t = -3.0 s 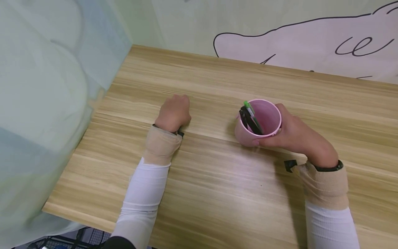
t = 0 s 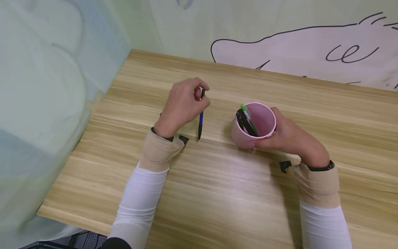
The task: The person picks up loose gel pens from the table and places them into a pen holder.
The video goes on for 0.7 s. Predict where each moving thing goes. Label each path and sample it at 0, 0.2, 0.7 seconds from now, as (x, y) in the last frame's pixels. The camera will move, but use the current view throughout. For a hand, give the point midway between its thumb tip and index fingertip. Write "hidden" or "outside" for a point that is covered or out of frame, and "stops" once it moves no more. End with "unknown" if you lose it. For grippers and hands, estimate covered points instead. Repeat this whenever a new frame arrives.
blue gel pen: (201, 115) (203, 114) (207, 109)

